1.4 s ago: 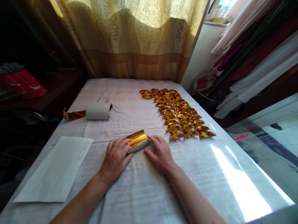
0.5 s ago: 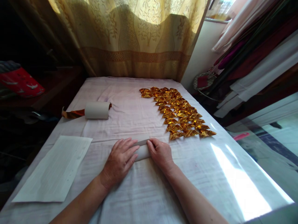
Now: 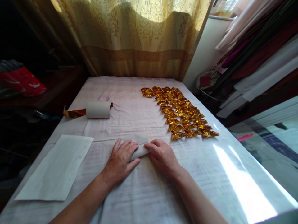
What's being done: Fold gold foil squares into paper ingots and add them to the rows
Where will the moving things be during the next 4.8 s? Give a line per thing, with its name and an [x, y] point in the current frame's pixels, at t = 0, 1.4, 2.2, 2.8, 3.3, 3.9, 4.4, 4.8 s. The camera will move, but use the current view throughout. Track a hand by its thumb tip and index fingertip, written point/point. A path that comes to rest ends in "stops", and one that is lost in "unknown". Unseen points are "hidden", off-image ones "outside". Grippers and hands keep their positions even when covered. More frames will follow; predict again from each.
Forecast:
gold foil paper square: [138, 151] [135, 142] [135, 142] [135, 143] [136, 143] [137, 146] [134, 149] [137, 147]
left hand: [137, 159]/[139, 148] [140, 161]/[143, 150] [140, 161]/[142, 150] [140, 161]/[142, 150] [136, 162]/[139, 151] [126, 164]/[127, 155] stops
right hand: [152, 152]/[145, 146] [144, 143]/[144, 144] [145, 142]/[145, 140] [146, 146]/[146, 144] [148, 145]/[146, 144] [151, 143]/[148, 139] [133, 164]/[134, 147] [143, 159]/[145, 142]

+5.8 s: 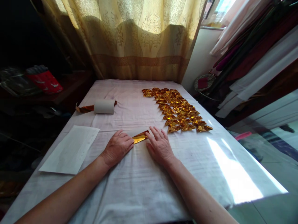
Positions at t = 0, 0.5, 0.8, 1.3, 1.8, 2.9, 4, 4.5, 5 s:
left hand: [134, 144]/[134, 143] [136, 147]/[136, 145] [136, 144]/[135, 145] [135, 142]/[134, 144] [135, 143]/[133, 143] [138, 142]/[135, 141] [137, 140]/[139, 142] [136, 146]/[140, 143] [137, 150]/[142, 144]
right hand: [148, 143]/[145, 134] [139, 144]/[138, 146] [140, 142]/[139, 145] [141, 140]/[140, 142] [139, 141]/[139, 142] [144, 141]/[141, 143] [148, 139]/[144, 136] [144, 143]/[142, 143] [145, 140]/[145, 141]

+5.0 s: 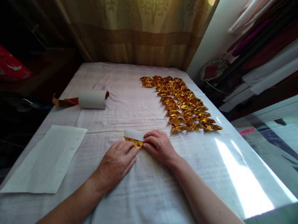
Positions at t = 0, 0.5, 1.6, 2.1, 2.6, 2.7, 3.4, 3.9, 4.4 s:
left hand: [134, 157]/[140, 148] [135, 156]/[140, 147] [135, 156]/[140, 148] [135, 156]/[140, 149] [133, 150]/[138, 147] [130, 147]/[134, 144] [130, 149]/[130, 142] [132, 146]/[131, 145] [129, 143]/[130, 142]
right hand: [143, 144]/[143, 144] [143, 141]/[144, 144] [141, 139]/[144, 141] [145, 140]/[143, 141] [142, 147]/[138, 145] [140, 148]/[138, 145] [138, 148]/[139, 144] [143, 145]/[140, 144] [143, 141]/[143, 141]

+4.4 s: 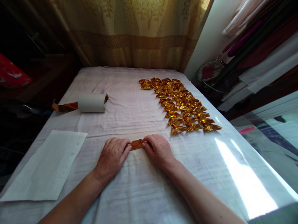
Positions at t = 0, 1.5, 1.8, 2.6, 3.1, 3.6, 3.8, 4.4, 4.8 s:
left hand: [130, 146]/[130, 145] [134, 152]/[138, 143] [131, 163]/[134, 145] [138, 148]/[139, 141] [139, 150]/[145, 148] [131, 150]/[136, 149] [133, 154]/[135, 152] [136, 153]/[134, 153] [138, 155]/[136, 153]

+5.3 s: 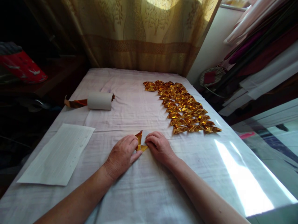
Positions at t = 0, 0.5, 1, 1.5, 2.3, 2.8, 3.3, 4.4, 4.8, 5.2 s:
gold foil paper square: [141, 141] [141, 137] [140, 135] [139, 134] [140, 138] [140, 138] [141, 137] [141, 138] [139, 138] [138, 138]
left hand: [140, 150]/[138, 149] [135, 146]/[138, 145] [136, 148]/[138, 148] [137, 144]/[138, 145] [140, 146]/[136, 146] [143, 147]/[139, 142] [142, 143]/[138, 143] [140, 143]/[139, 140] [137, 143]/[138, 139] [130, 141]/[132, 141]
right hand: [147, 141]/[145, 143] [156, 141]/[148, 133] [152, 140]/[146, 129] [150, 136]/[141, 128] [146, 142]/[145, 143] [146, 140]/[146, 141] [146, 140]/[147, 140] [148, 137]/[146, 135] [143, 145]/[141, 140] [144, 144]/[142, 139]

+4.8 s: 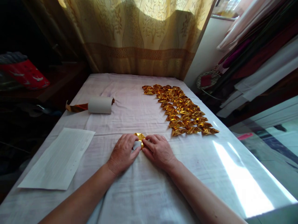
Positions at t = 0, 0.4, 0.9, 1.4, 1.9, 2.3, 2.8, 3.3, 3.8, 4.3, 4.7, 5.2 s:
left hand: [137, 146]/[138, 142] [130, 144]/[132, 144] [133, 146]/[134, 143] [136, 145]/[132, 142] [132, 143]/[132, 143] [132, 142]/[131, 143] [131, 143]/[136, 138] [131, 144]/[136, 138] [128, 147]/[134, 140] [125, 161]/[133, 153] [130, 158]/[130, 154] [134, 147]/[131, 146]
right hand: [143, 148]/[141, 143] [144, 146]/[142, 142] [140, 152]/[140, 141] [137, 147]/[142, 142] [140, 146]/[141, 141] [145, 140]/[145, 144] [145, 138]/[145, 139] [137, 147]/[138, 134] [145, 151]/[143, 139] [144, 151]/[143, 138] [144, 150]/[143, 138] [146, 146]/[143, 140]

